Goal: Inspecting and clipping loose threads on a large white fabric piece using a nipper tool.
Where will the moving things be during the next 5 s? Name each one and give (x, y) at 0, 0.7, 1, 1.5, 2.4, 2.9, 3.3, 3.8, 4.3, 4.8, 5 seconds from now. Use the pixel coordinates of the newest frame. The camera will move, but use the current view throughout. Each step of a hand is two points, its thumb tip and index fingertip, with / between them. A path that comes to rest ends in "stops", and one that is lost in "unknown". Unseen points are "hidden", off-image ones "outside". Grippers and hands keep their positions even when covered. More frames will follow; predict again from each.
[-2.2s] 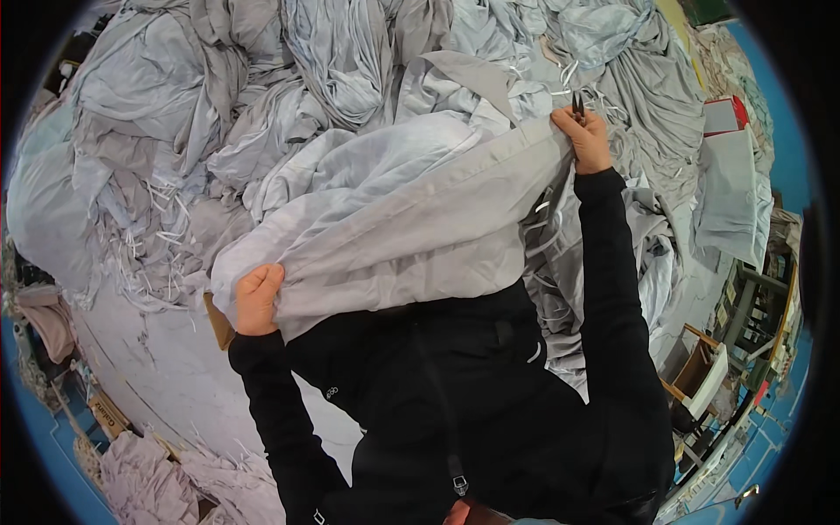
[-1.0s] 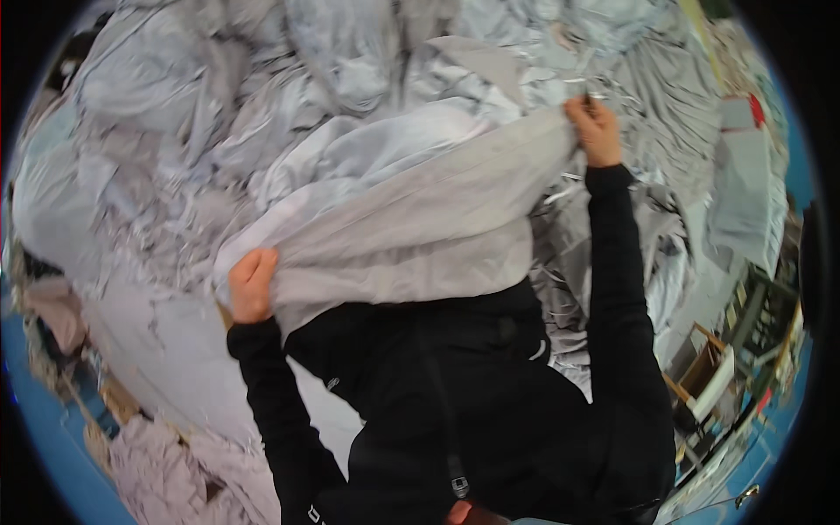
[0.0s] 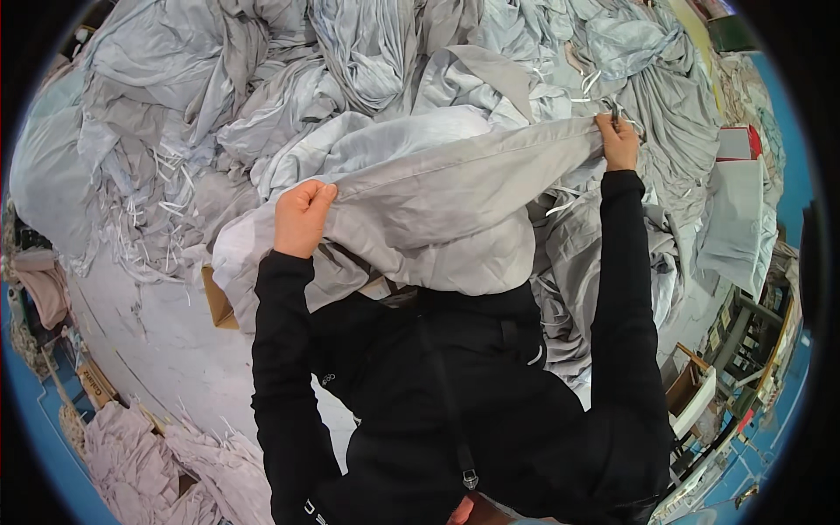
large grey and pale blue fabric piece: (400, 210) (386, 203) (379, 205) (373, 208) (377, 204) (379, 202) (377, 201) (377, 200) (381, 197) stops
small black thread nipper: (616, 117) (483, 169) (471, 160) (498, 167) (510, 163) (489, 165) (485, 165) (493, 162) (494, 166) (497, 166) (489, 170)
left hand: (333, 187)/(332, 199) (447, 173)/(447, 161) (444, 173)/(443, 159) (447, 172)/(448, 160) (464, 176)/(456, 159) (464, 177)/(456, 158) (463, 177)/(455, 159) (464, 176)/(454, 159) (463, 174)/(464, 157) (454, 162)/(453, 162) (452, 165)/(449, 165)
right hand: (598, 113)/(597, 116) (470, 170)/(477, 157) (471, 165)/(481, 157) (482, 163)/(494, 157) (498, 173)/(501, 141) (495, 175)/(486, 150) (493, 175)/(484, 151) (494, 173)/(486, 150) (502, 175)/(497, 151) (493, 178)/(492, 149) (492, 182)/(490, 154)

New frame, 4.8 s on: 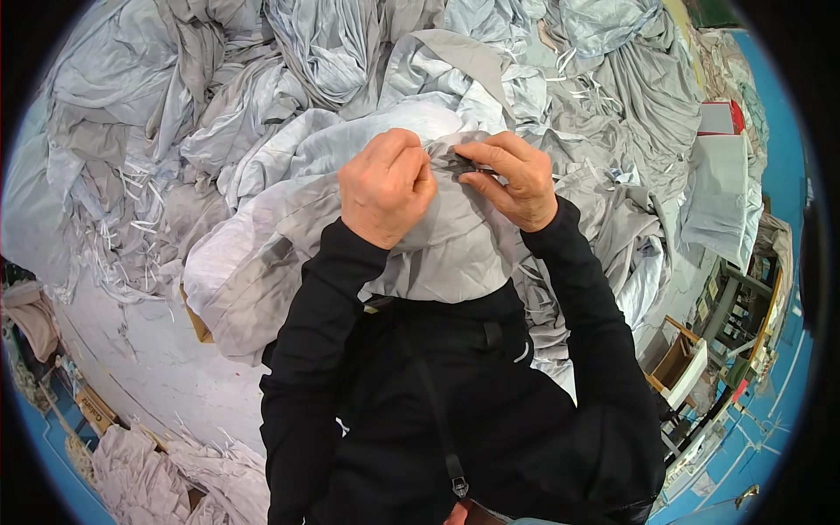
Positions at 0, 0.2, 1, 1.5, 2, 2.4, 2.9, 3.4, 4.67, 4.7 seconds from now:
small black thread nipper: (467, 164) (459, 169) (451, 170) (449, 169) (459, 164) (449, 172) (469, 154) (488, 148) (539, 105) (548, 105)
left hand: (419, 163)/(418, 164) (417, 167)/(414, 168) (419, 172)/(413, 175) (418, 171)/(417, 173) (413, 182)/(411, 171) (413, 182)/(409, 165) (389, 179)/(379, 152) (370, 168)/(365, 157) (288, 213)/(285, 219) (287, 209)/(284, 216)
right hand: (464, 176)/(461, 146) (463, 180)/(459, 152) (453, 180)/(449, 155) (453, 179)/(449, 156) (460, 176)/(459, 151) (458, 181)/(452, 159) (462, 164)/(465, 130) (479, 160)/(480, 131) (517, 114)/(525, 119) (525, 114)/(530, 118)

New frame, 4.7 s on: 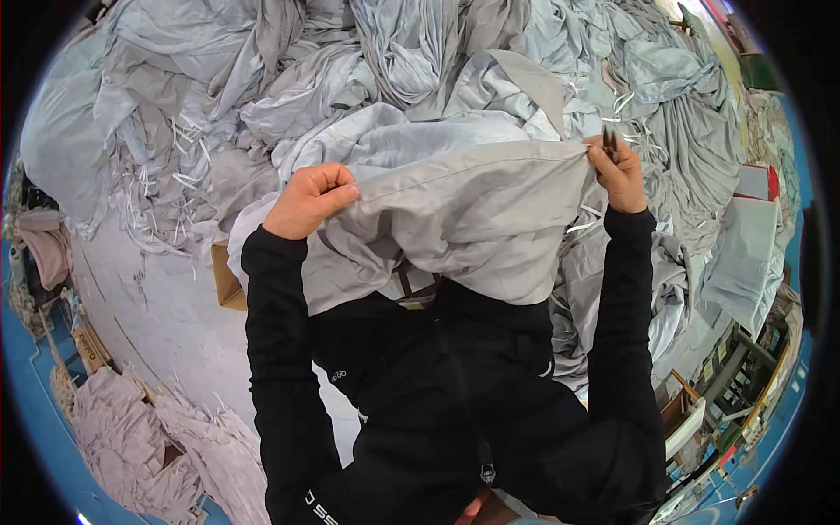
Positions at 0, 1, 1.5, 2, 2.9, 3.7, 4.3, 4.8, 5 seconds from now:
small black thread nipper: (610, 146) (534, 176) (543, 179) (537, 183) (569, 168) (528, 169) (540, 179) (523, 177) (523, 175)
left hand: (355, 190)/(350, 196) (502, 188)/(502, 167) (503, 190)/(502, 164) (503, 189)/(504, 163) (520, 181)/(526, 168) (497, 173)/(498, 173) (502, 164)/(498, 164) (494, 163)/(487, 162) (492, 161)/(485, 162)
right hand: (588, 150)/(592, 155) (520, 179)/(523, 165) (536, 174)/(539, 168) (524, 184)/(527, 164) (548, 170)/(549, 174) (515, 175)/(513, 169) (535, 184)/(532, 164) (527, 194)/(532, 165) (528, 192)/(532, 164)

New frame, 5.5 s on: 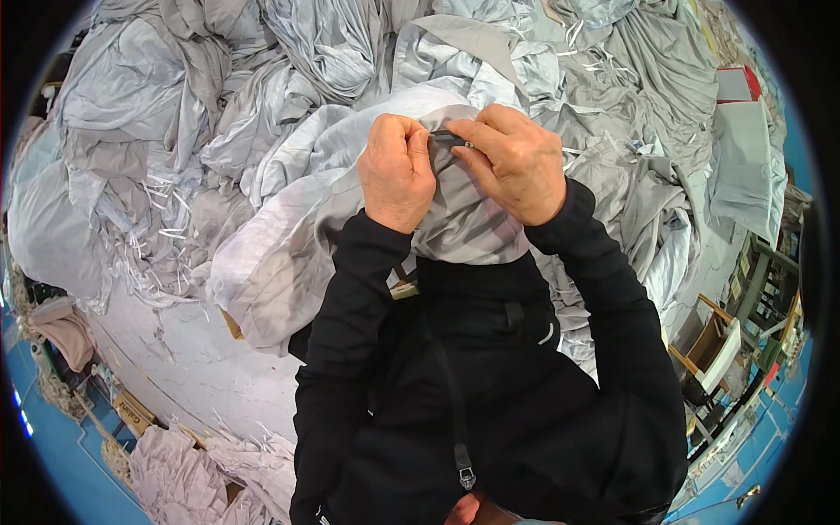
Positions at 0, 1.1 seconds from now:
small black thread nipper: (451, 138) (494, 107)
left hand: (422, 131)/(414, 136) (389, 277)/(373, 272)
right hand: (464, 150)/(457, 126) (470, 129)/(461, 102)

